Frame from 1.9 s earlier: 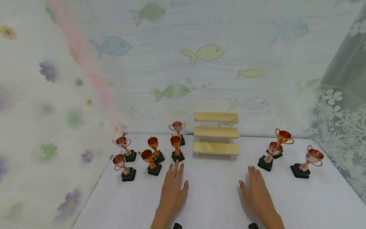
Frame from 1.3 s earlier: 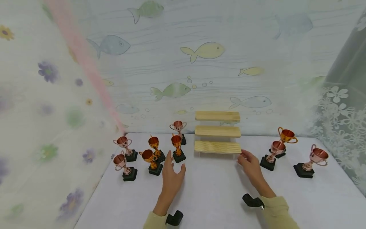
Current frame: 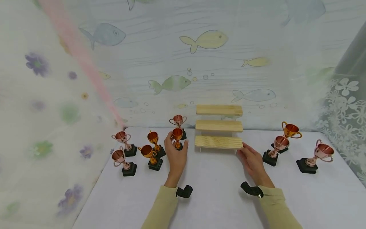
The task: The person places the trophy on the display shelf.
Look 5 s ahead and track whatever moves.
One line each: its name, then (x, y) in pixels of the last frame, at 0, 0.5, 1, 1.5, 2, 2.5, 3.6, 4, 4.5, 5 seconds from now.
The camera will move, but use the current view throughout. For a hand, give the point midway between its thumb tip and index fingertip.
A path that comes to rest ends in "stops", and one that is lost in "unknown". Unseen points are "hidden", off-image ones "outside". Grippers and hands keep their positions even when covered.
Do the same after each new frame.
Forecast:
small gold trophy with black base: (178, 141) (177, 140) (180, 141) (192, 143) (206, 145) (218, 135) (226, 99) (225, 98) (229, 97) (232, 98)
left hand: (178, 135) (177, 133) (179, 134) (188, 134) (205, 135) (217, 125) (227, 90) (225, 88) (230, 87) (232, 86)

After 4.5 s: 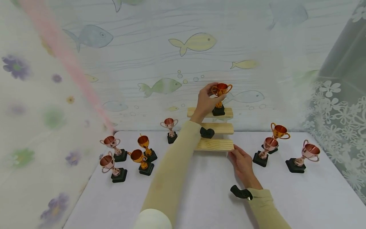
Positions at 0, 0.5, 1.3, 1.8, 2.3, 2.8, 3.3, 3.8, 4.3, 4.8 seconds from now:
small gold trophy with black base: (220, 99) (223, 100) (224, 100) (226, 99) stops
left hand: (220, 89) (222, 88) (224, 89) (226, 89) (228, 89) (218, 94) (188, 115) (170, 137) (165, 129) (166, 124)

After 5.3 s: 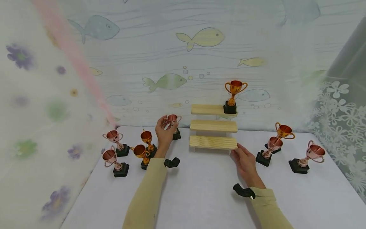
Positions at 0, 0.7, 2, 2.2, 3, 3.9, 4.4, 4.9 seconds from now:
small rose-pink trophy with black base: (174, 127) (174, 127) (178, 130) (179, 128) (197, 114) (215, 97) stops
left hand: (170, 119) (172, 120) (177, 121) (179, 119) (197, 104) (217, 86) stops

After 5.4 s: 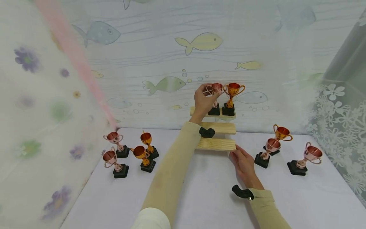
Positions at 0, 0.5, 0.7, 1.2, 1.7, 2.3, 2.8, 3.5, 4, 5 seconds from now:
small gold trophy with black base: (144, 159) (144, 159) (144, 159) (144, 159) (144, 159) (144, 159) (144, 159) (144, 158) (143, 159) (146, 166)
left hand: (215, 89) (211, 90) (207, 93) (198, 128) (165, 163) (138, 174) (134, 157) (138, 151) (139, 152) (144, 159)

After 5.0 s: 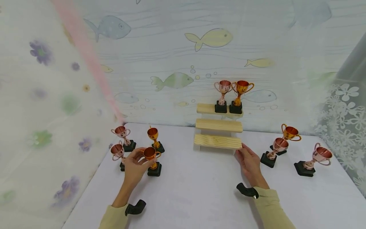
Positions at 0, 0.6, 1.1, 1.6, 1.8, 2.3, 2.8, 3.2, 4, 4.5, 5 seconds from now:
small gold trophy with black base: (152, 162) (167, 167) (178, 157) (180, 125) (184, 114) (195, 103) (203, 98) (204, 97) stops
left hand: (150, 154) (166, 160) (177, 150) (179, 116) (183, 105) (195, 93) (203, 88) (205, 87) (206, 85) (207, 85) (201, 90)

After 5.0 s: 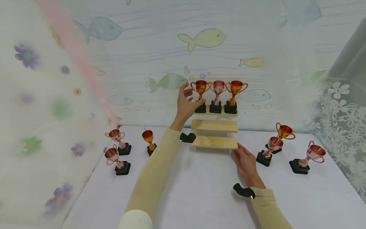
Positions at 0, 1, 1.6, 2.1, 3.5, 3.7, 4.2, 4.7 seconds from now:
small gold trophy with black base: (150, 142) (150, 142) (150, 142) (150, 142) (152, 145) (151, 145) (154, 147) (163, 148)
left hand: (195, 90) (163, 153) (143, 141) (146, 134) (148, 137) (147, 137) (150, 138) (159, 139)

